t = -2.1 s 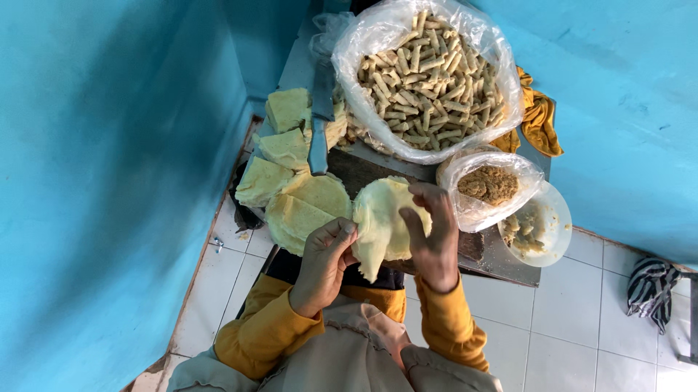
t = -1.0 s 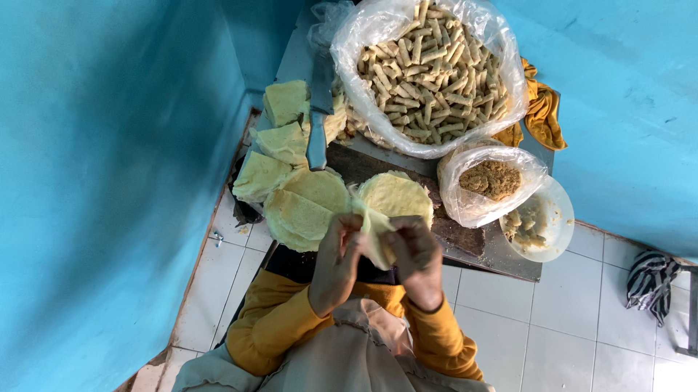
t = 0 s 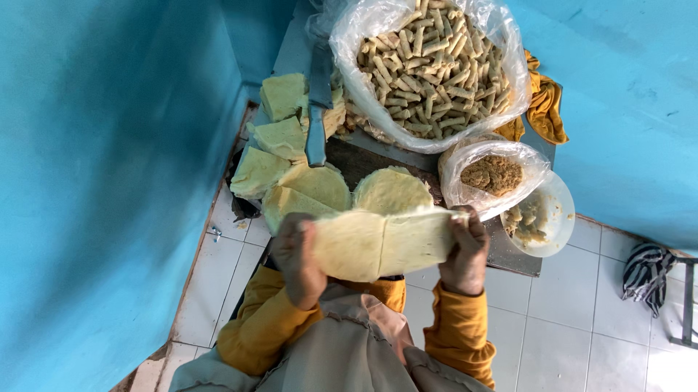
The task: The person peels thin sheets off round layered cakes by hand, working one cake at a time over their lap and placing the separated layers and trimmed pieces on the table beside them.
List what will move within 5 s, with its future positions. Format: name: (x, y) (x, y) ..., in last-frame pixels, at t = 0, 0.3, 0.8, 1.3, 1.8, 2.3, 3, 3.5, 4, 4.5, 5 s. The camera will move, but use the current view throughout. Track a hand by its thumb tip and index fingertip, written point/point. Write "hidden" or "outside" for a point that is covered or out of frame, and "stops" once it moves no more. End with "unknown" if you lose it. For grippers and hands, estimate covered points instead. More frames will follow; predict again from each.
thin round pastry sheet: (414, 241) (445, 231) (386, 206) (396, 199) stops
thin round pastry sheet: (347, 245) (258, 237) (306, 241) (349, 245) (387, 248) (367, 246) (365, 240) (357, 233) (344, 221) (259, 216) (314, 197)
thin round pastry sheet: hidden hidden hidden hidden hidden hidden (383, 247) (388, 242) (409, 224) (474, 241) (415, 226)
left hand: (306, 224)/(314, 234) (269, 236)/(275, 231) (369, 247)/(374, 219) (373, 253)/(375, 235) (366, 234)/(371, 242) (354, 236)/(358, 243) (359, 238)/(360, 224) (346, 232)/(349, 227) (308, 223)/(312, 215) (221, 230)/(223, 211) (338, 220)/(332, 188)
right hand: (453, 223)/(455, 214) (461, 218)/(450, 206) (425, 200)/(420, 195) (422, 213)/(432, 197) (416, 232)/(413, 226) (396, 237)/(403, 225) (398, 230)/(394, 226) (402, 231)/(401, 227) (450, 222)/(447, 219) (528, 231)/(516, 220) (449, 223)/(449, 222)

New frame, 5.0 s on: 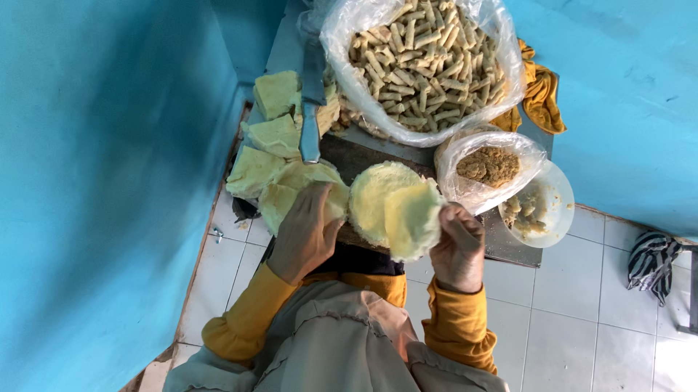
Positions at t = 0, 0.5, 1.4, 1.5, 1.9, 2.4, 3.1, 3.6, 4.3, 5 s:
thin round pastry sheet: (413, 220) (383, 213) (379, 232) (381, 231) (385, 227) (401, 219) (439, 217) (389, 201) (388, 201) (390, 196)
thin round pastry sheet: hidden hidden hidden hidden (358, 225) (365, 216) (298, 216) (350, 224) (356, 224) (370, 230)
left hand: (336, 217)/(329, 185) (393, 246)/(384, 234) (363, 220)/(360, 221) (361, 217)/(360, 216) (340, 211)/(347, 210) (358, 215)/(359, 220) (304, 217)/(302, 201) (362, 238)/(371, 218) (368, 243)/(373, 230) (372, 246)/(368, 227)
right hand: (447, 216)/(447, 216) (412, 226)/(405, 216) (400, 243)/(398, 224) (404, 240)/(398, 222) (413, 225)/(418, 217) (422, 219)/(423, 207) (453, 203)/(455, 188) (414, 199)/(418, 181) (418, 207)/(430, 187) (384, 247)/(391, 223)

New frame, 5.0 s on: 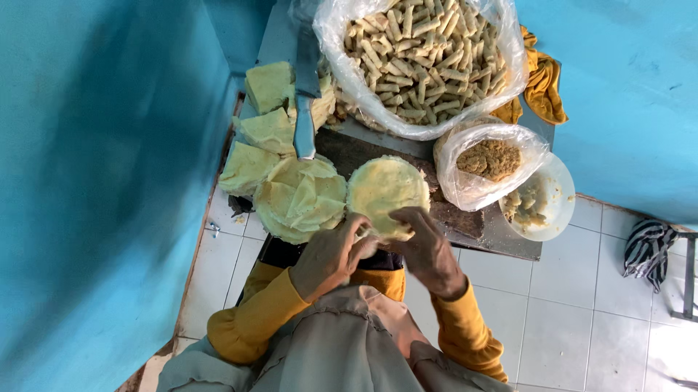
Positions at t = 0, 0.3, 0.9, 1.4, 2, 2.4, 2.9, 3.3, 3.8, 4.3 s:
thin round pastry sheet: (304, 195) (304, 195) (304, 195) (304, 195) (304, 195) (304, 188) (310, 199) (375, 222) (391, 222) (390, 191)
thin round pastry sheet: (369, 233) (377, 261) (408, 224) (392, 196) (395, 192) (395, 192) (395, 192) (395, 192) (395, 192) hidden
left hand: (371, 241)/(367, 222) (378, 258)/(381, 242) (385, 219)/(375, 208) (361, 215)/(368, 206) (378, 243)/(382, 207) (332, 230)/(321, 191) (297, 197)/(298, 195) (352, 197)/(363, 201) (370, 209)/(370, 206) (361, 213)/(371, 206)
right hand: (383, 242)/(390, 218) (382, 261)/(377, 248) (435, 209)/(431, 204) (414, 216)/(410, 214) (395, 231)/(391, 215) (390, 228)/(392, 200) (379, 227)/(375, 200) (389, 219)/(392, 211) (420, 214)/(412, 211) (406, 220)/(406, 214)

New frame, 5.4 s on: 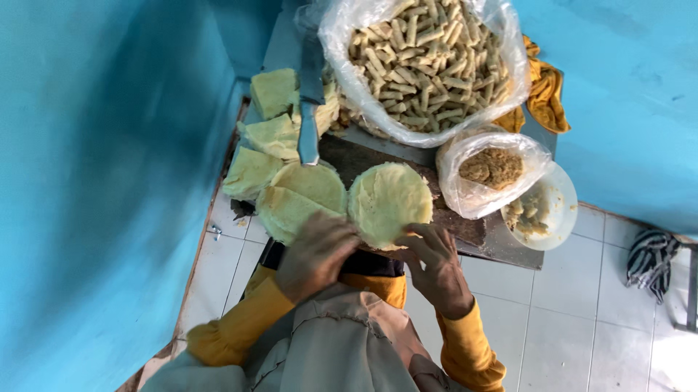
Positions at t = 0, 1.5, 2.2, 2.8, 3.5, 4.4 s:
round stack of pale yellow pastry sheets: (301, 201) (304, 203) (304, 209) (306, 219) (278, 210) (292, 190)
thin round pastry sheet: hidden (293, 211) (274, 236) (288, 245) (329, 345) (417, 243)
left hand: (346, 251)/(352, 239) (291, 227)/(265, 206) (295, 228)/(275, 202) (276, 216)/(281, 217) (260, 206)/(250, 197) (306, 218)/(297, 186)
right hand: (402, 252)/(399, 241) (320, 210)/(317, 203) (293, 272)/(280, 269) (309, 266)/(305, 262) (377, 359)/(372, 368) (446, 225)/(445, 221)

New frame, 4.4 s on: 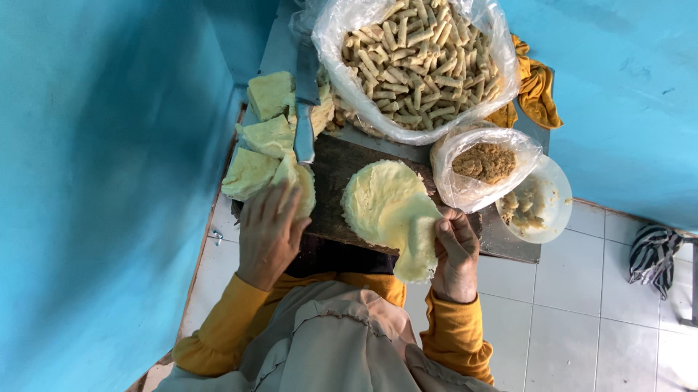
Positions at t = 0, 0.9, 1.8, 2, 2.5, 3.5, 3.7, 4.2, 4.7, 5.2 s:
round stack of pale yellow pastry sheets: (290, 191) (307, 200) stops
thin round pastry sheet: (416, 240) (410, 237) (382, 212) (382, 212) (384, 210) (386, 211) (384, 218) (394, 229) (396, 233) (405, 235)
left hand: (305, 218)/(296, 186) (360, 243)/(359, 209) (362, 216)/(366, 229) (363, 228)/(369, 233) (375, 238)/(381, 245) (384, 238)/(388, 209) (371, 231)/(380, 224) (367, 231)/(375, 220) (370, 225)/(378, 210) (369, 228)/(374, 217)
right hand: (443, 221)/(443, 217) (434, 219)/(435, 212) (379, 246)/(381, 239) (380, 245)/(388, 237) (386, 240)/(389, 233) (393, 238)/(395, 233) (406, 237)/(406, 225) (425, 228)/(427, 220) (425, 231)/(424, 219) (429, 226)/(432, 217)

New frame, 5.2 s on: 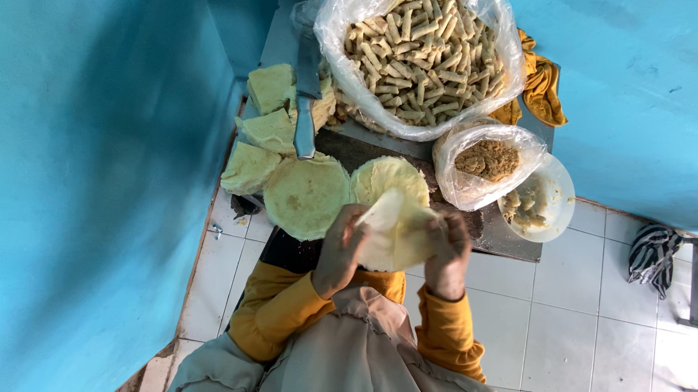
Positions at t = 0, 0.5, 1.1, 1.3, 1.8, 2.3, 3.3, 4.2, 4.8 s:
thin round pastry sheet: (406, 232) (415, 225) (410, 206) (383, 196) (383, 197) (389, 198) (391, 209) (391, 209) hidden
thin round pastry sheet: (376, 223) (371, 220) (342, 229) (360, 218) (352, 227) (351, 224) (378, 248) (395, 180) (388, 199)
left hand: (369, 225)/(374, 214) (357, 215)/(358, 208) (354, 233)/(353, 215) (366, 233)/(365, 203) (371, 234)/(366, 209) (369, 233)/(364, 214) (379, 245)/(384, 230) (373, 203)/(381, 199) (352, 230)/(364, 219)
right hand: (429, 223)/(433, 214) (445, 223)/(447, 215) (453, 203)/(458, 190) (422, 194)/(425, 179) (417, 197)/(427, 184) (428, 199)/(432, 190) (412, 242)/(412, 236) (421, 210)/(422, 212) (408, 236)/(401, 233)

